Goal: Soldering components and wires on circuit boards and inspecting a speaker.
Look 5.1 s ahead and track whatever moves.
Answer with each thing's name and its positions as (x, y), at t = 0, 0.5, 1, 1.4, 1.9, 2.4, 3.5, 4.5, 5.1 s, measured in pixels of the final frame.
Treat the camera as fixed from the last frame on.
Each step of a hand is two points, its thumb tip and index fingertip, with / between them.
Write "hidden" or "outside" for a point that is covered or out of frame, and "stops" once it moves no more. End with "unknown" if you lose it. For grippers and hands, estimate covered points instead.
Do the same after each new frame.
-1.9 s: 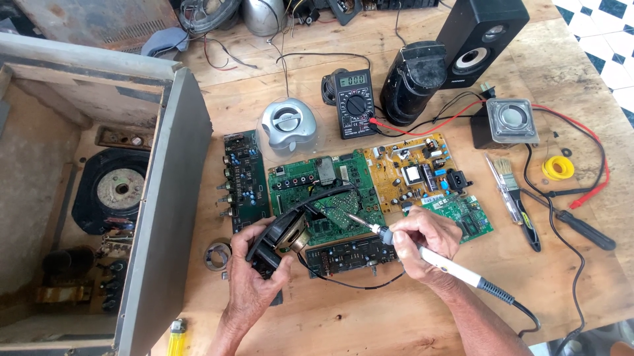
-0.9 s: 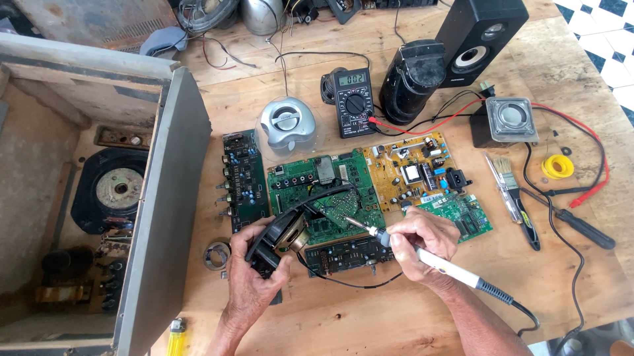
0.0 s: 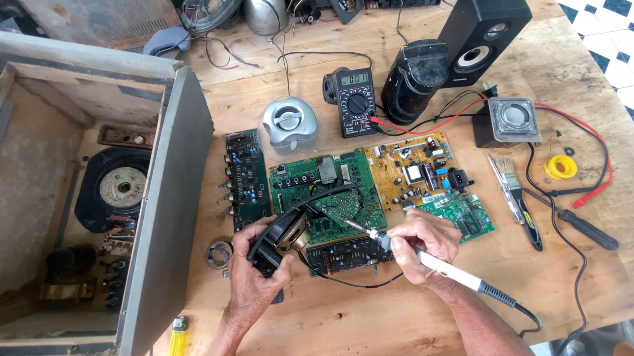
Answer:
white and grey soldering iron: (434, 263) (434, 264) (430, 262) (428, 261) (426, 261) (425, 262) (421, 261) (421, 263) (415, 260)
right hand: (396, 234)/(393, 236) (396, 236)/(394, 237) (395, 234)/(391, 235) (393, 232)/(389, 233) (392, 233)/(387, 232) (393, 232)/(389, 231) (388, 230)/(384, 233) (388, 233)/(383, 236) (381, 233)/(379, 233)

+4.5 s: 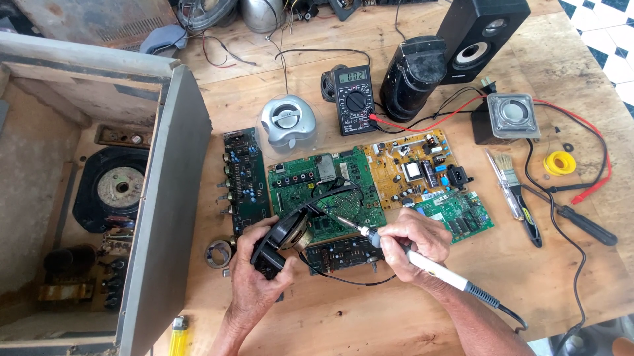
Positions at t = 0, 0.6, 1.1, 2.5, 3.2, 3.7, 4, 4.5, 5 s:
white and grey soldering iron: (420, 260) (413, 258) (413, 258) (407, 257) (443, 243) (461, 230) (484, 225) (464, 214) (456, 206)
black speaker panel with driver and small circuit board: (292, 228) (294, 229) (296, 228) (298, 229) (305, 204) (301, 187) (306, 205) (309, 217) (313, 220)
left hand: (293, 260)/(273, 229) (294, 260)/(273, 231) (295, 259)/(275, 231) (298, 261)/(277, 233) (308, 226)/(276, 195) (281, 204)/(251, 187) (258, 203)/(251, 197) (261, 201)/(261, 208) (276, 207)/(265, 206)
right hand: (387, 231)/(382, 234) (380, 231)/(378, 231) (379, 232)/(378, 232) (372, 234)/(373, 229) (413, 217)/(409, 212) (440, 212)/(427, 201) (466, 199)/(444, 196) (423, 206)/(428, 181) (417, 194)/(414, 182)

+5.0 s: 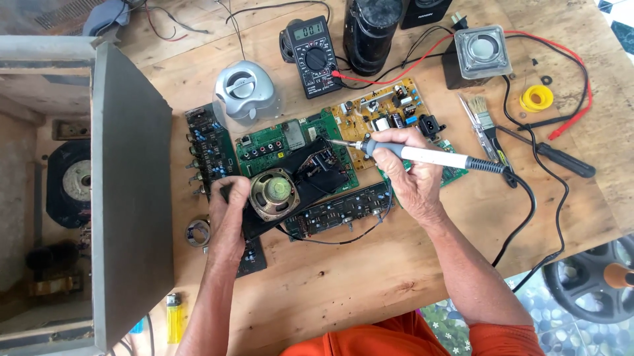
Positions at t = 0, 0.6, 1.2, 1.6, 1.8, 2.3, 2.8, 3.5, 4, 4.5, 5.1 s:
white and grey soldering iron: (416, 154) (415, 157) (399, 155) (395, 160) (393, 161) (389, 163) (386, 172) (379, 180) (411, 164) (396, 173) (367, 203)
left hand: (245, 179)/(237, 180) (268, 204)/(239, 176) (282, 224)/(228, 168) (264, 218)/(229, 179) (264, 221)/(233, 179) (268, 222)/(230, 177) (282, 230)/(236, 175) (283, 231)/(234, 175) (277, 224)/(234, 175) stops
right hand: (377, 148)/(374, 136) (376, 152)/(377, 139) (364, 152)/(364, 137) (356, 156)/(359, 139) (355, 156)/(359, 140) (353, 160)/(356, 146) (349, 166)/(352, 151) (343, 172)/(345, 158) (375, 155)/(378, 145) (360, 165)/(364, 153) (330, 191)/(337, 173)

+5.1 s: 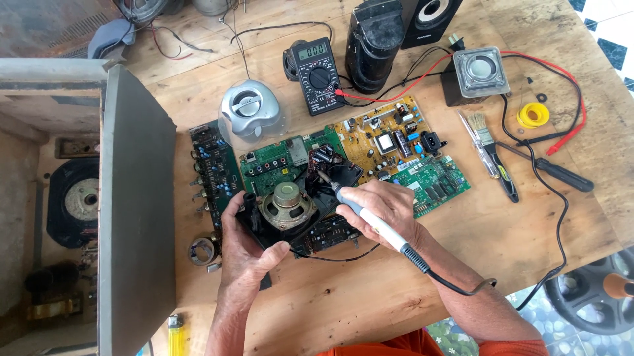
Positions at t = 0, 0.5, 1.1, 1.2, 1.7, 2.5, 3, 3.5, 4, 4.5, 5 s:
white and grey soldering iron: (374, 221) (377, 217) (381, 212) (381, 212) (384, 210) (433, 190) (426, 190) (426, 196) (422, 199) (420, 199) (412, 205)
left hand: (286, 243)/(245, 193) (287, 243)/(246, 193) (287, 243)/(244, 193) (287, 244)/(244, 192) (292, 250)/(246, 191) (292, 255)/(263, 225) (295, 259)/(261, 213) (297, 258)/(266, 224) (293, 265)/(259, 226) (288, 265)/(253, 229) (283, 258)/(247, 220)
right hand: (337, 208)/(345, 190) (339, 207)/(348, 188) (343, 203)/(352, 185) (343, 203)/(353, 185) (346, 201)/(354, 184) (397, 179)/(392, 176) (387, 183)/(383, 176) (382, 187)/(383, 180) (378, 192)/(381, 181) (377, 193)/(380, 181) (369, 197)/(374, 184)

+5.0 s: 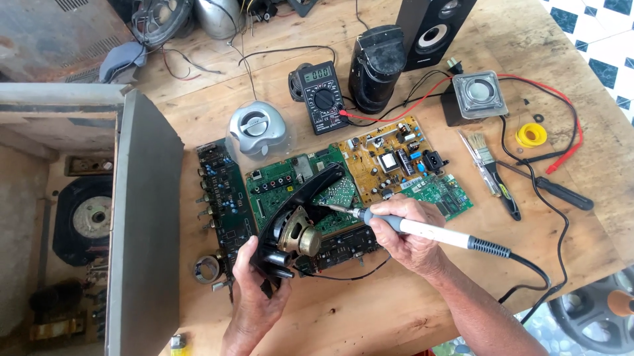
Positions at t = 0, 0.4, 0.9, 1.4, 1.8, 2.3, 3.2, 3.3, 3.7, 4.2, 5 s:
white and grey soldering iron: (416, 227) (415, 223) (434, 219) (430, 220) (433, 222) (435, 220) (437, 219) (434, 218) (450, 216) stops
right hand: (373, 219)/(378, 206) (373, 217)/(377, 204) (393, 208)/(394, 197) (388, 208)/(390, 200) (390, 210)/(392, 202) (393, 208)/(393, 200) (393, 207)/(395, 200) (392, 206)/(393, 199) (404, 203)/(402, 200) stops

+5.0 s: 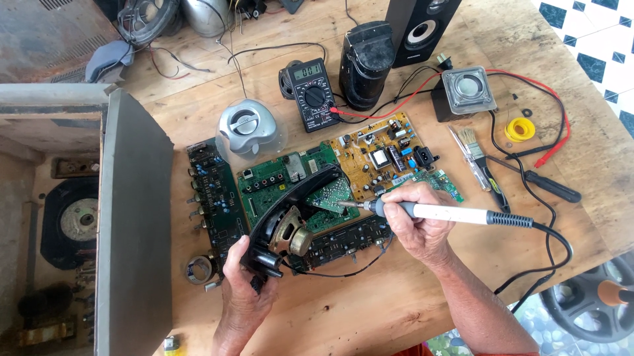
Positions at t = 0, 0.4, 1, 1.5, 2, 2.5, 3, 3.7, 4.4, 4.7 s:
white and grey soldering iron: (434, 212) (432, 214) (435, 215) (433, 215) (442, 215) (438, 216) (439, 215) (440, 212) (446, 215) (445, 216)

